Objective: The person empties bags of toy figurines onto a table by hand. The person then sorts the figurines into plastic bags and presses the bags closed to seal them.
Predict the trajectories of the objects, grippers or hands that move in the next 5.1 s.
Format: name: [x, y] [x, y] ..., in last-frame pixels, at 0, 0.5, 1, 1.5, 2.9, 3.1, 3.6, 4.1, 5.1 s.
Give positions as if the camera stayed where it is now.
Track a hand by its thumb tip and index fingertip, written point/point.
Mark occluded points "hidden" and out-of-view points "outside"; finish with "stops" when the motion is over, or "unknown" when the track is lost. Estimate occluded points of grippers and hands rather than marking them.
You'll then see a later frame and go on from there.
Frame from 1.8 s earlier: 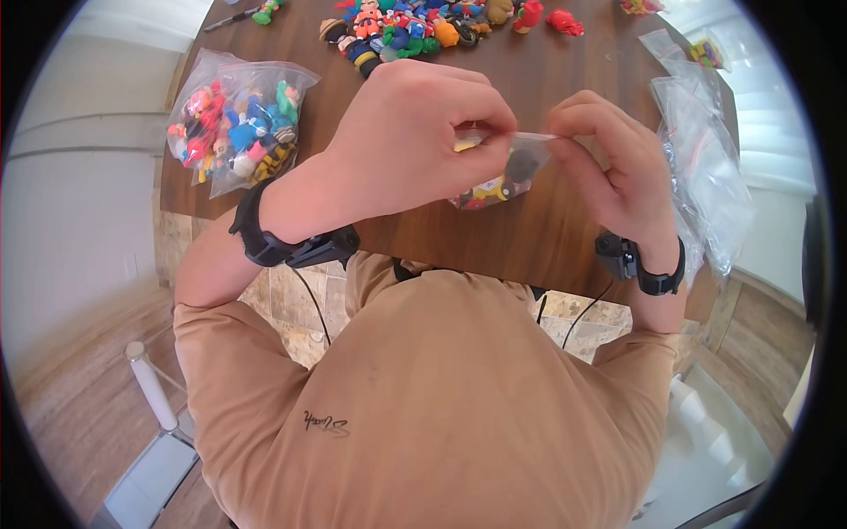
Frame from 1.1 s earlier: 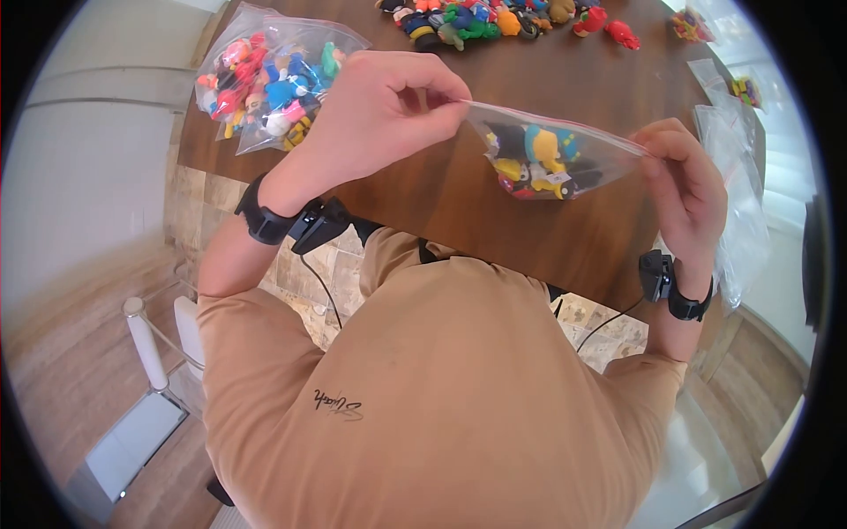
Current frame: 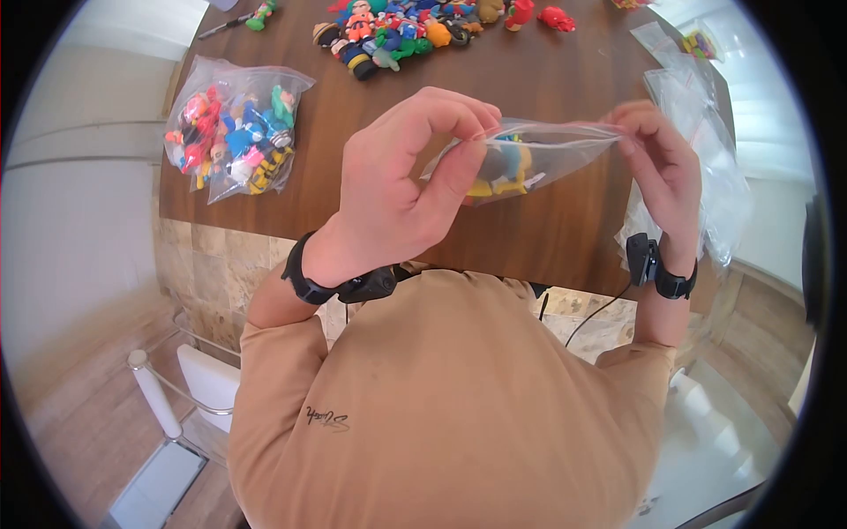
zip bag of yellow, black and blue figurines: [516, 161] [535, 178] [528, 177] [530, 176] [507, 173] [497, 183] [483, 182] [480, 156] [326, 162]
left hand: [478, 145]/[476, 137] [535, 146]/[543, 137] [535, 148]/[542, 138] [527, 153]/[534, 146] [482, 163]/[471, 93] [493, 228]/[500, 119] [461, 170]/[496, 135] [457, 144]/[489, 113] [313, 135]/[304, 89]
right hand: [623, 148]/[618, 130] [559, 165]/[574, 146] [555, 161]/[575, 147] [560, 168]/[573, 154] [578, 147]/[579, 142] [539, 138]/[537, 130] [480, 136]/[465, 130] [518, 84]/[481, 92] [527, 170]/[525, 123]

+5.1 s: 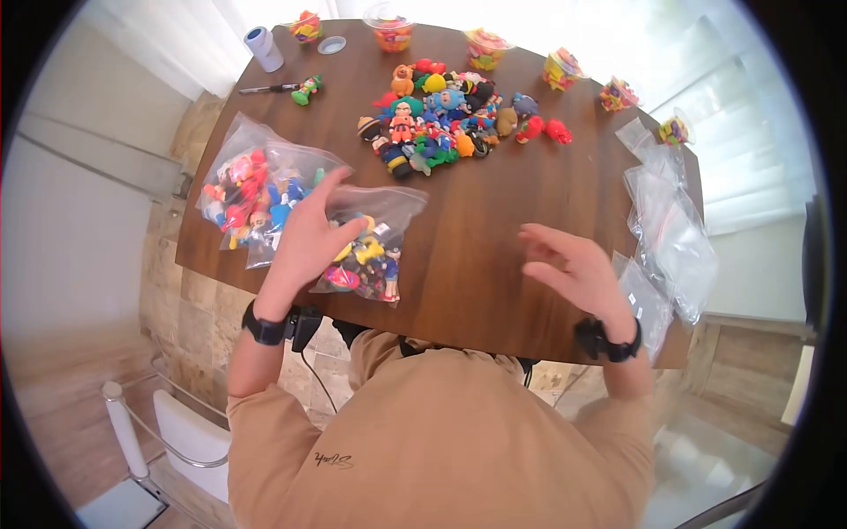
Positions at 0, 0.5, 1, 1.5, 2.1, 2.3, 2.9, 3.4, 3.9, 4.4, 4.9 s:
clear zip bag with white sticker: [644, 304] [644, 304] [634, 305] [636, 285] [398, 121] [314, 123] [199, 174] [289, 108] [451, 220] [457, 238] [451, 228]
small green figurine: [307, 90] [307, 90] [307, 90] [307, 90] [307, 90] [307, 90] [300, 93] [384, 134] [537, 234] [531, 245] [491, 240]
left hand: [366, 226]/[359, 182] [398, 246]/[390, 208] [391, 244]/[389, 213] [401, 247]/[394, 215] [419, 238]/[394, 188] [334, 180]/[319, 161] [183, 185]/[181, 178] [281, 102]/[277, 98] [496, 221]/[490, 206] [508, 237]/[505, 208] [477, 234]/[474, 208]
right hand: [532, 268]/[532, 231] [653, 328]/[672, 310] [647, 331]/[658, 322] [642, 345]/[638, 338] [424, 226]/[407, 208] [346, 199]/[326, 180] [315, 93]/[291, 90] [349, 91]/[343, 81] [526, 243]/[523, 233] [530, 260]/[524, 245] [500, 227]/[495, 211]

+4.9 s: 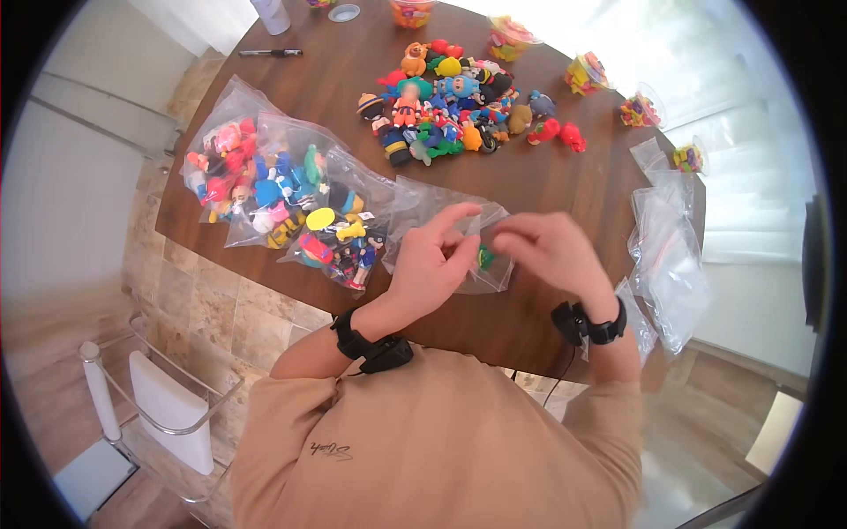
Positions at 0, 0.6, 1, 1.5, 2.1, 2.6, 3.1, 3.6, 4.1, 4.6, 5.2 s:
clear zip bag with white sticker: [447, 231] [451, 230] [450, 227] [437, 241] [456, 245] [437, 236] [437, 246] [429, 250] [430, 247] [432, 238] [435, 239]
red and blue robot figurine: [442, 122] [562, 199] [516, 262] hidden hidden hidden [407, 252] stops
green and blue hulk figurine: [439, 140] [439, 140] [439, 140] [439, 140] [537, 205] [498, 215] [450, 228] [450, 228] [450, 228] hidden hidden
orange figurine with red cap: [471, 136] [471, 136] [471, 136] [471, 136] [471, 136] [471, 136] [471, 136] [500, 141] hidden hidden hidden
dark toy motorcycle figurine: [490, 136] [490, 136] [490, 136] [490, 136] [490, 136] [490, 136] [490, 136] [490, 136] [490, 136] [484, 132] [499, 255]
left hand: [475, 242]/[475, 212] [491, 254]/[487, 227] [499, 262]/[498, 236] [485, 255]/[493, 236] [473, 234]/[475, 206] [492, 237]/[506, 217] [482, 257]/[488, 236] [479, 263]/[489, 244] [496, 266]/[507, 256] [472, 263]/[483, 258] [476, 247]/[483, 236]
right hand: [501, 238]/[497, 219] [593, 188]/[586, 171] [533, 258]/[531, 252] [524, 234]/[514, 225] [548, 211]/[536, 203] [486, 261]/[481, 244] [508, 246]/[505, 238] [505, 165]/[504, 143] [479, 271]/[472, 248] [487, 151]/[486, 127] [518, 246]/[507, 236]

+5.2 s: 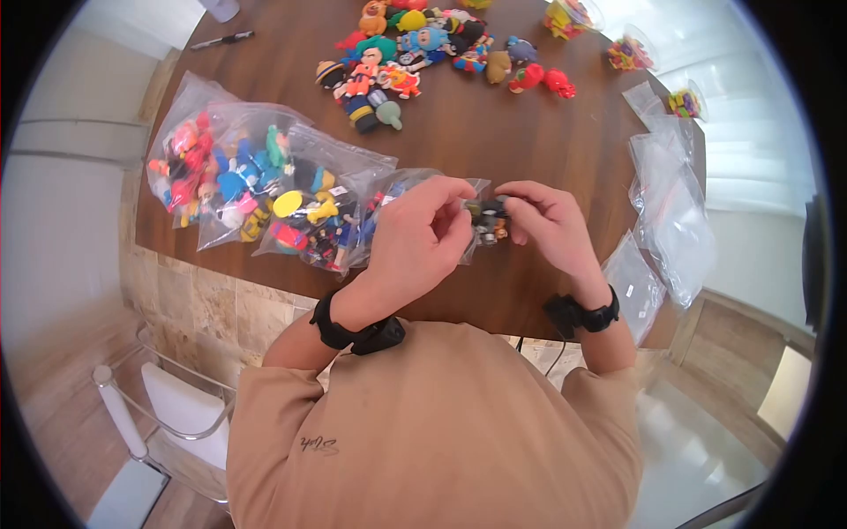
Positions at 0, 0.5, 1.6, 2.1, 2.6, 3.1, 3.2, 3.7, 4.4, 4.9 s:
clear zip bag with white sticker: [413, 209] [420, 211] [421, 217] [418, 210] [414, 215] [426, 208] [435, 213] [454, 225] [435, 241] [513, 220]
dark toy motorcycle figurine: [488, 218] hidden [413, 199] [413, 199] [413, 199] hidden hidden hidden hidden hidden
red figurine with orange base: [527, 78] [527, 78] [454, 196] [443, 188] [443, 188] [443, 188] [443, 188] [443, 188] [441, 232] [485, 231]
red, blue and yellow figurine: [472, 57] [472, 57] [472, 57] [472, 57] [469, 58] [507, 212] [506, 222] [477, 253] [438, 261] [535, 218]
left hand: [461, 213]/[467, 199] [489, 225]/[498, 219] [495, 235]/[500, 233] [489, 223]/[494, 221] [483, 235]/[488, 235] [473, 231]/[470, 217] [474, 230]/[472, 216] [471, 241]/[470, 225] [486, 227]/[481, 214] [482, 161]/[489, 147]
right hand: [509, 206]/[496, 196] [475, 235]/[471, 221] [486, 226]/[484, 210] [512, 97]/[507, 71] [475, 67]/[471, 48] [537, 216]/[515, 202] [534, 226]/[509, 212] [493, 260]/[470, 239] [482, 285]/[484, 283] [575, 246]/[572, 243]

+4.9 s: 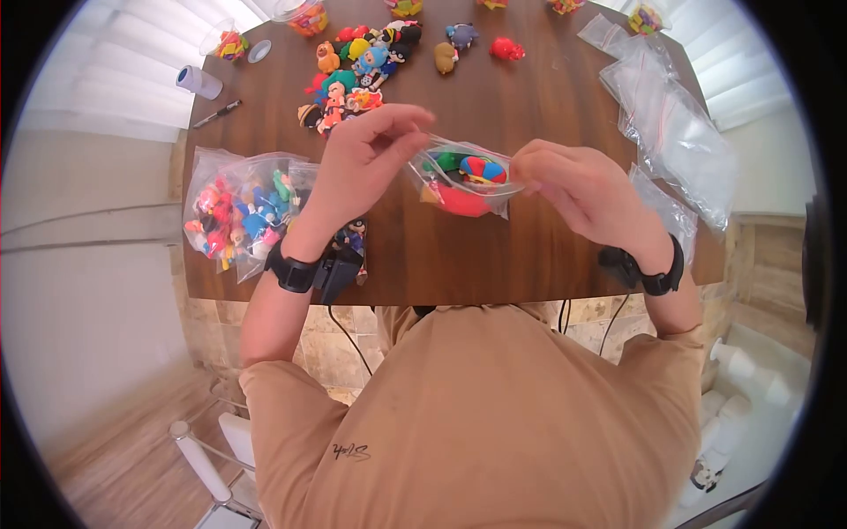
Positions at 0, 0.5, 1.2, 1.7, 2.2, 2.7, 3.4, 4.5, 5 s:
clear zip bag with white sticker: [466, 179] [471, 179] [478, 197] [473, 175] [473, 173] [463, 207] [484, 220] [491, 208] [503, 208]
red figurine with orange base: [458, 200] [472, 200] [475, 189] [451, 148] [448, 150] [459, 220] hidden hidden [467, 218]
red, blue and yellow figurine: [483, 169] [489, 176] [502, 207] [499, 172] [504, 165] [501, 205] [485, 226] [501, 209] hidden
left hand: [423, 140]/[427, 126] [417, 193]/[432, 185] [442, 155]/[433, 157] [451, 125]/[420, 108] [426, 120]/[423, 100] [395, 220]/[414, 178] [477, 222]/[469, 212] [475, 207]/[473, 200] [497, 208]/[500, 197]
right hand: [533, 181]/[529, 180] [528, 196]/[526, 180] [525, 161]/[534, 152] [502, 105]/[505, 100] [520, 112]/[516, 120] [538, 186]/[539, 181] [521, 214]/[518, 202] [521, 205]/[521, 196] [530, 207]/[535, 196]

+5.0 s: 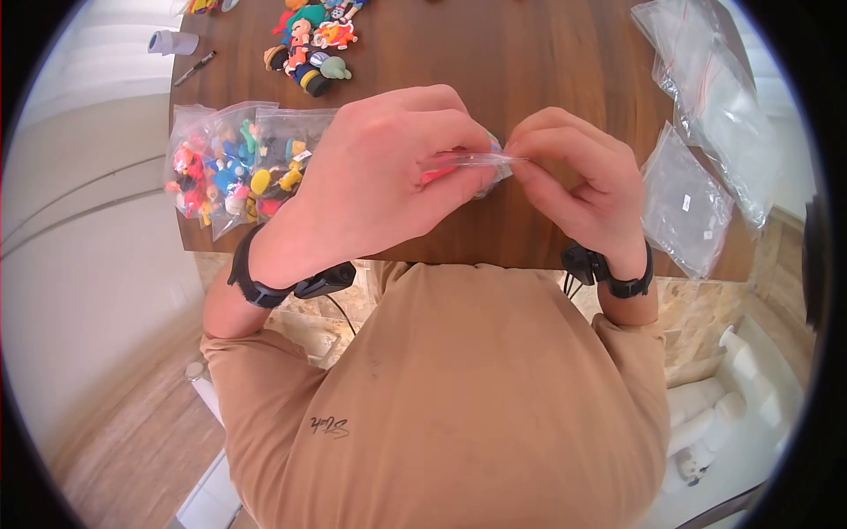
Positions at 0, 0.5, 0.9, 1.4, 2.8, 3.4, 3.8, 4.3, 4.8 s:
clear zip bag with white sticker: [474, 165] [483, 168] [476, 171] [486, 166] [448, 163] [424, 168] [421, 169] [451, 163] [479, 152]
red figurine with orange base: [434, 173] [442, 175] hidden hidden [430, 167] [412, 176] [411, 176] [430, 161] [465, 160]
left hand: [468, 164]/[469, 151] [477, 164]/[486, 155] [473, 167]/[487, 162] [481, 175]/[492, 172] [407, 174]/[406, 167] [343, 171]/[342, 165] [327, 173]/[326, 168] [446, 215]/[436, 123] [500, 199]/[481, 113]
right hand: [514, 166]/[518, 152] [514, 168]/[522, 161] [518, 174]/[520, 166] [517, 180]/[521, 172] [515, 188]/[522, 186] [521, 185]/[525, 177] [519, 181]/[525, 173] [503, 174]/[493, 119] [488, 125]/[459, 106]

